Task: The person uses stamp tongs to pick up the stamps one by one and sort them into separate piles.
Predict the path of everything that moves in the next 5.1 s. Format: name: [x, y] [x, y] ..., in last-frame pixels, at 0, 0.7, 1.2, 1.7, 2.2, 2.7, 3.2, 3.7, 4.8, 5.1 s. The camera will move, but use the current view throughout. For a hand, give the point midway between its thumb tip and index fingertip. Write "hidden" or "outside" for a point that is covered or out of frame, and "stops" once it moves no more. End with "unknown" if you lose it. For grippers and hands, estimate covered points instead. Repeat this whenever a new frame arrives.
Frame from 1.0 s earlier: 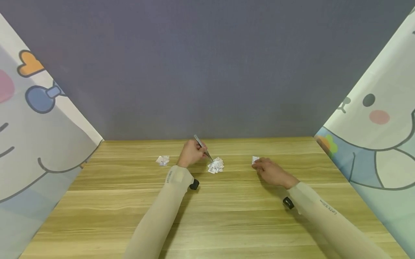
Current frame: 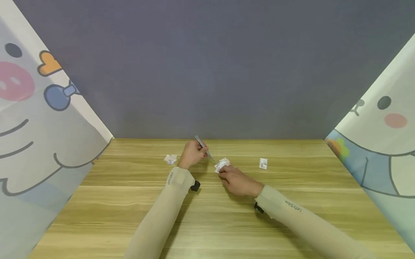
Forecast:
metal stamp tongs: [205, 148] [206, 149] [207, 149] [207, 148] [207, 148] [207, 148] [209, 151] [206, 147] [217, 132] [226, 136]
white postage stamp: hidden hidden hidden hidden hidden hidden [219, 164] [218, 161] [232, 148] [239, 150]
left hand: [206, 150] [208, 151] [209, 151] [209, 151] [209, 151] [209, 150] [211, 153] [207, 148] [221, 134] [230, 136]

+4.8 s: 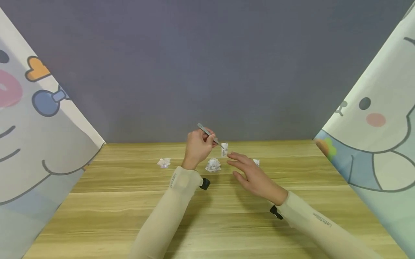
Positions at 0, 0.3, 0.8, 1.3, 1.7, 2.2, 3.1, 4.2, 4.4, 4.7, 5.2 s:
metal stamp tongs: [210, 135] [218, 138] [233, 145] [240, 149] [242, 151] [236, 148] [199, 149] stops
white postage stamp: [224, 150] [231, 152] [244, 159] [249, 161] stops
left hand: [214, 136] [222, 138] [236, 145] [242, 149] [245, 151] [238, 146] [202, 150] [202, 152] stops
right hand: [229, 170] [237, 170] [251, 168] [255, 173] [254, 176] [253, 177] [252, 172] [241, 169] [228, 172] [217, 177] [213, 180]

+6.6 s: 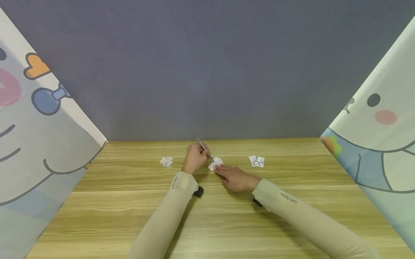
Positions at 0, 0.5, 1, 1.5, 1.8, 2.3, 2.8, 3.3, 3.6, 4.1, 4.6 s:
metal stamp tongs: [206, 150] [203, 148] [202, 144] [213, 142] [224, 144] [239, 146] [229, 143] [223, 143] [220, 143] [217, 141] [211, 142]
white postage stamp: [216, 163] [214, 161] [214, 157] [224, 154] [235, 158] [243, 159] [242, 159] [239, 158] [240, 161] [250, 160] [258, 161]
left hand: [208, 151] [205, 149] [204, 144] [215, 143] [227, 145] [241, 146] [231, 142] [225, 142] [221, 142] [219, 141] [212, 140]
right hand: [217, 178] [219, 177] [223, 173] [233, 173] [243, 172] [257, 171] [250, 170] [239, 166] [242, 168] [250, 170] [260, 172]

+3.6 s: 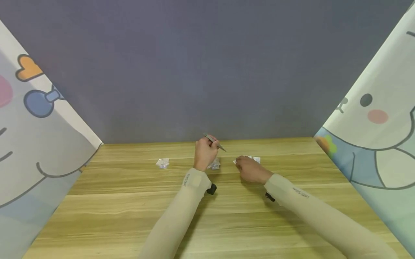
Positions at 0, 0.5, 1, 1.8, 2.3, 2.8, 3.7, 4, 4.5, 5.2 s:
metal stamp tongs: [216, 143] [213, 142] [207, 143] [198, 147] [196, 147] [196, 147] [198, 150] stops
white postage stamp: [237, 161] [246, 160] [254, 161] [257, 163] hidden hidden hidden hidden hidden hidden
left hand: [217, 142] [215, 142] [208, 141] [199, 146] [196, 146] [197, 146] [199, 149] [199, 149] stops
right hand: [238, 168] [246, 170] [256, 172] [232, 170] [209, 172] [209, 173] [213, 173] stops

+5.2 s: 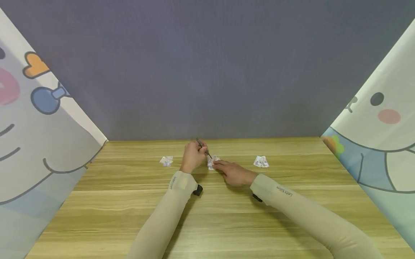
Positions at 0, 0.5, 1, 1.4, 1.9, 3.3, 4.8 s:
metal stamp tongs: [204, 149] [194, 145] [175, 143] [160, 146] [154, 150] [195, 148] [206, 150]
white postage stamp: [211, 163] [203, 159] [185, 156] [170, 158] stops
left hand: [206, 149] [195, 145] [175, 143] [159, 145] [152, 149] [196, 149] [208, 152]

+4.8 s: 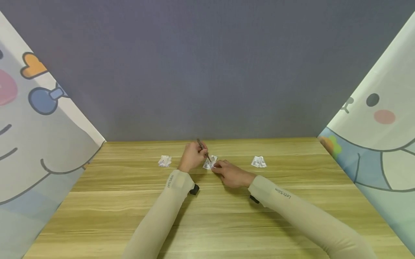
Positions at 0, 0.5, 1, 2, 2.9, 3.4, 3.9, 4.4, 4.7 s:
metal stamp tongs: [204, 150] [201, 147] [185, 144] [157, 148] [174, 146] [197, 147] [205, 147] [206, 149] [207, 150]
white postage stamp: [211, 162] [209, 160] [196, 155] [167, 159] stops
left hand: [206, 153] [202, 148] [186, 143] [155, 148] [174, 146] [198, 148] [206, 148] [207, 150] [208, 151]

